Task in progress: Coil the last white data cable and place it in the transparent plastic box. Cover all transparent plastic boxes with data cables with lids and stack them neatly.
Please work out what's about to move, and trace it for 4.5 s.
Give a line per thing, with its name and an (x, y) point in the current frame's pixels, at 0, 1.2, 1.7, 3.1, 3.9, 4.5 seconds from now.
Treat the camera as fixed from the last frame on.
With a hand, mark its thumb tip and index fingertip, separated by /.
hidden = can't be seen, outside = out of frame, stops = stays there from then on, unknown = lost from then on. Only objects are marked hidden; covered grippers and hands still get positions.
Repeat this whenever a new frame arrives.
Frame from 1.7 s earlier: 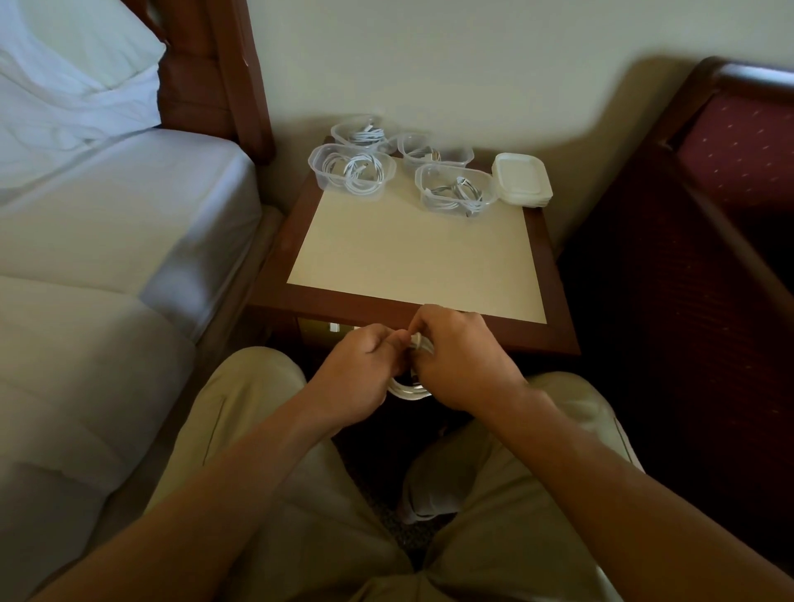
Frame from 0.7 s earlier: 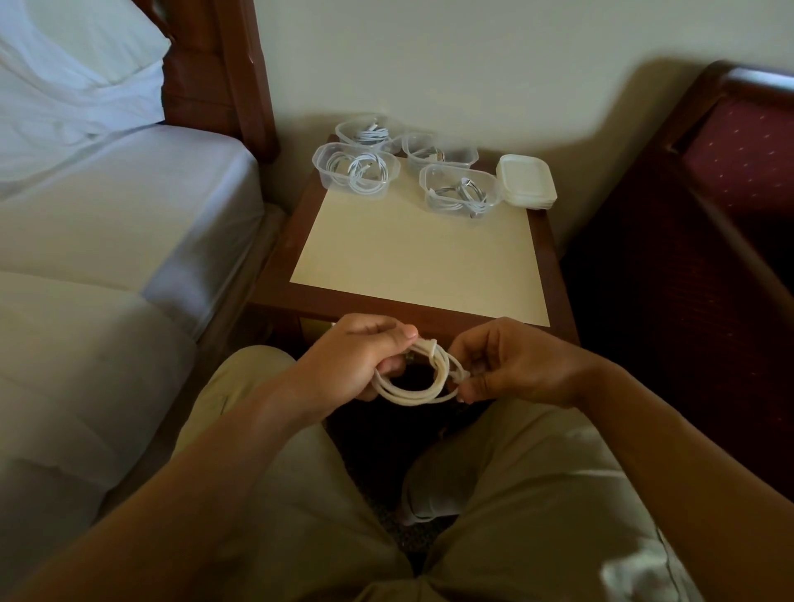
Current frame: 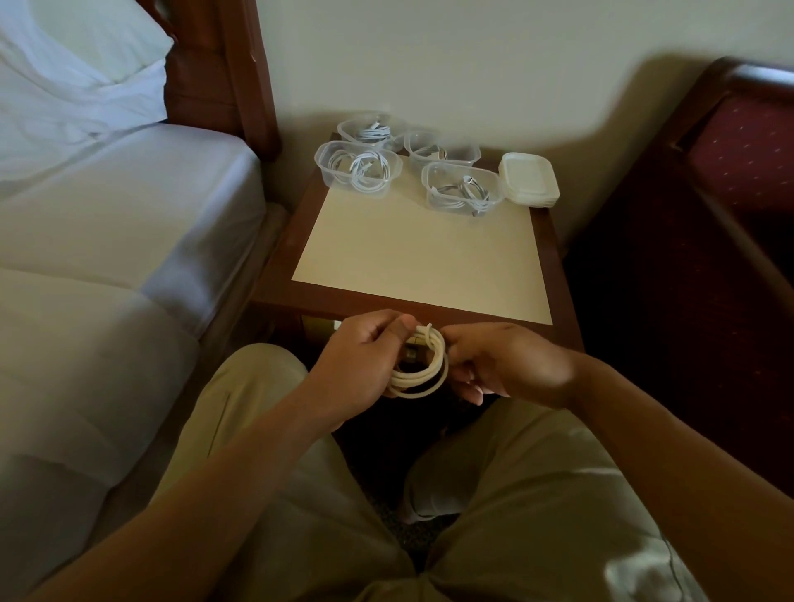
coiled white data cable: (418, 361) (431, 345) (468, 258) (446, 150) (451, 153) (454, 155)
left hand: (406, 314)/(427, 330) (424, 304)/(431, 301) (463, 223)/(470, 233) (415, 155)/(424, 157) (417, 155)/(426, 157) (436, 169)/(437, 169)
right hand: (446, 355)/(448, 372) (440, 321)/(432, 324) (484, 245)/(482, 253) (464, 141)/(466, 144) (444, 138)/(440, 152) (509, 166)/(525, 160)

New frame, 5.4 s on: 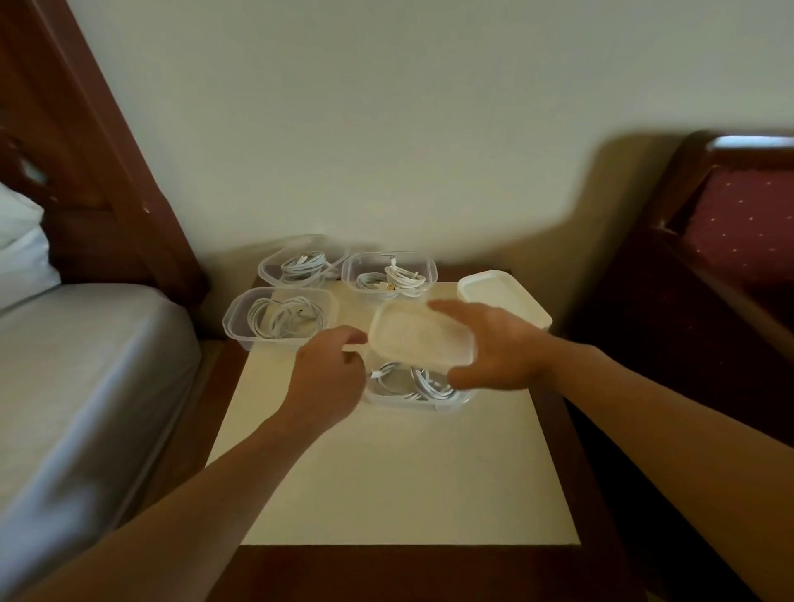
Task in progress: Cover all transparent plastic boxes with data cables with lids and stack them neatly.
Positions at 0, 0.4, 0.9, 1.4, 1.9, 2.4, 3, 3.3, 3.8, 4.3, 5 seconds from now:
transparent plastic box with cables: (418, 382) (416, 386) (418, 390) (415, 399) stops
transparent plastic box with cables: (282, 317) (282, 317) (282, 317) (301, 314) (303, 319) (325, 327) (315, 339) (315, 347) (339, 339) (413, 368) (415, 390)
white plastic lid: (422, 335) (412, 366) (415, 369) (409, 383) stops
white plastic lid: (504, 298) (504, 298) (504, 298) (488, 303) (474, 306) (423, 259) (307, 320) (308, 328) (343, 311) (413, 342) (413, 367)
left hand: (349, 355)/(366, 336) (360, 352)/(359, 333) (361, 361)/(361, 337) (283, 317)/(280, 299) (294, 330)/(273, 304) (289, 320)/(279, 301) (263, 320)/(278, 315) (263, 330)/(269, 319) (292, 313)/(298, 297) (368, 308)/(363, 325) (354, 272)/(346, 284)
right hand: (445, 381)/(430, 303) (435, 403)/(415, 333) (440, 408)/(422, 341) (476, 307)/(499, 276) (454, 321)/(491, 292) (408, 300)/(438, 237) (318, 352)/(305, 285) (316, 361)/(310, 288) (353, 362)/(339, 259) (418, 398)/(412, 304) (453, 318)/(483, 296)

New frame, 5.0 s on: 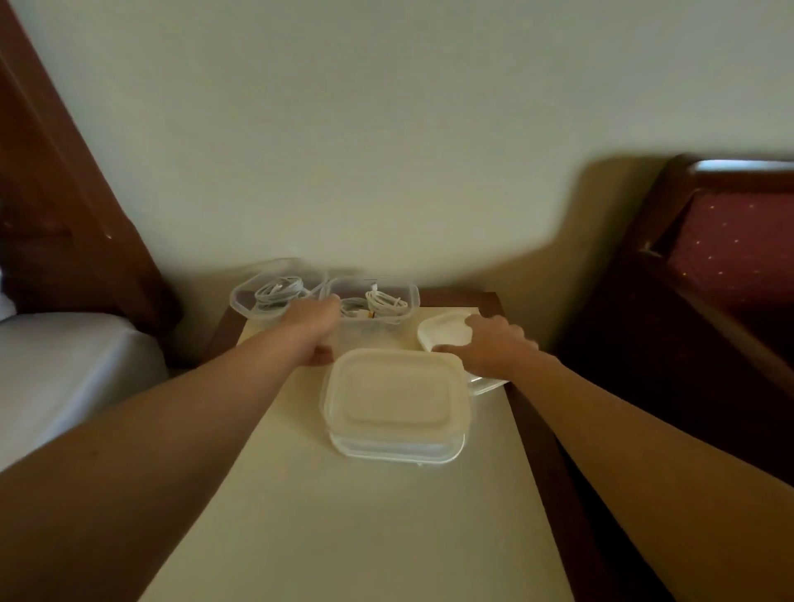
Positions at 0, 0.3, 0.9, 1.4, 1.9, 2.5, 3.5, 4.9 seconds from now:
coiled white data cable: (386, 300) (390, 301) (391, 284) (392, 288) (399, 299) (422, 379) hidden hidden
transparent plastic box with cables: (371, 303) (374, 303) (371, 285) (371, 292) (376, 306) (399, 398) (397, 417) (371, 451)
white plastic lid: (452, 340) (447, 340) (436, 336) (428, 342) (467, 311) (480, 274) (390, 365) (368, 387)
left hand: (332, 300)/(325, 312) (338, 320)/(337, 314) (322, 295)/(325, 309) (326, 295)/(323, 313) (321, 304)/(312, 320) (329, 378)/(321, 400) (312, 350)/(321, 389) (319, 351)/(320, 389)
right hand: (436, 348)/(469, 322) (439, 361)/(460, 337) (439, 362)/(444, 323) (424, 366)/(429, 326) (448, 346)/(458, 275) (460, 314)/(485, 243) (400, 436)/(370, 339) (383, 470)/(366, 344)

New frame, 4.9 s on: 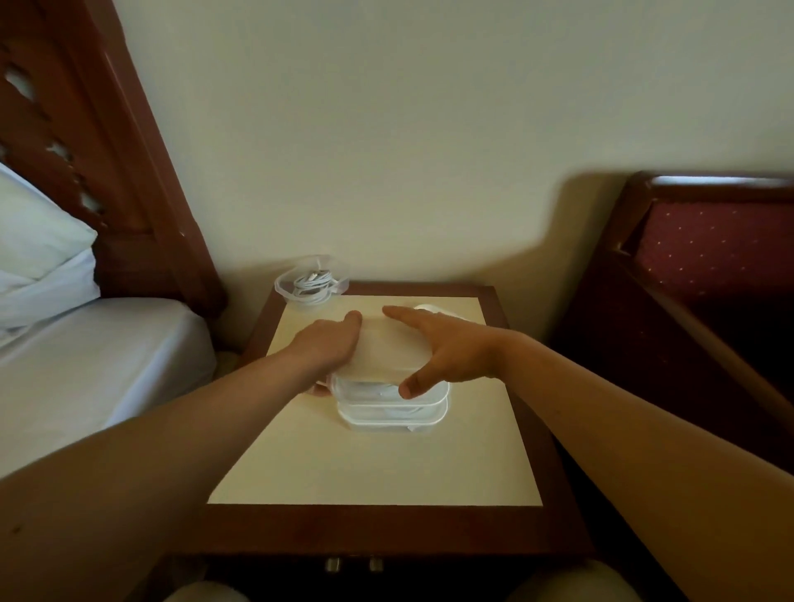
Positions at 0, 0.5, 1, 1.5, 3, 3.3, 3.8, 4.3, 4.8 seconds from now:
transparent plastic box with cables: (311, 283) (311, 283) (316, 273) (339, 266) (392, 358) (393, 357) (390, 367) (391, 371) (391, 373)
white plastic lid: (386, 349) (396, 369) stops
white plastic lid: (434, 310) (434, 310) (412, 303) (418, 248) (354, 359) (355, 355) (359, 352) (384, 356) (378, 354)
left hand: (351, 315)/(350, 346) (315, 287)/(313, 308) (309, 297)/(306, 291) (313, 280)/(317, 281) (340, 306)/(336, 334) (338, 306)/(333, 336) (335, 320)/(340, 334) (331, 311)/(328, 335) (343, 287)/(333, 306)
right hand: (399, 390)/(386, 309) (418, 281)/(421, 275) (423, 341)/(422, 311) (410, 295)/(434, 258) (389, 363)/(371, 301) (392, 359)/(372, 301) (387, 361)/(369, 304) (417, 271)/(423, 265) (455, 300)/(455, 309)

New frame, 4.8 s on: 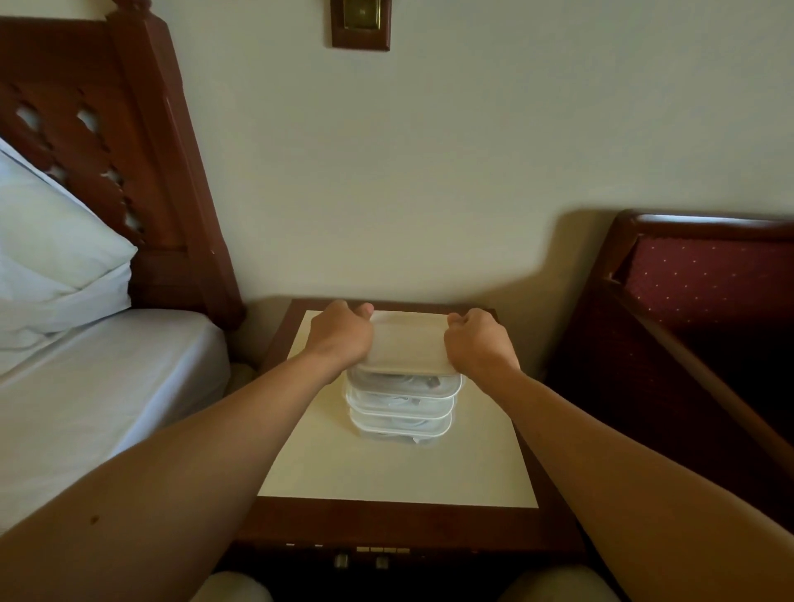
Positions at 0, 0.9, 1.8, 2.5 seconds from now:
transparent plastic box with cables: (401, 433) (401, 433) (401, 433) (399, 310)
transparent plastic box with cables: (401, 418) (401, 418) (399, 331) (399, 301)
transparent plastic box with cables: (402, 401) (401, 398) (399, 314) (400, 287)
transparent plastic box with cables: (404, 376) (403, 369) (399, 293) (402, 266)
white plastic lid: (401, 429) (401, 429) (399, 340) (399, 309)
white plastic lid: (401, 411) (401, 411) (399, 323) (399, 294)
white plastic lid: (403, 391) (402, 383) (399, 309) (401, 282)
white plastic lid: (407, 343) (403, 337) (400, 269) (402, 245)
left hand: (362, 302)/(351, 319) (365, 338)/(368, 361) (380, 271)/(381, 297) (383, 249)/(385, 273)
right hand: (460, 317)/(460, 326) (454, 342)/(450, 375) (431, 272)/(425, 303) (431, 249)/(432, 283)

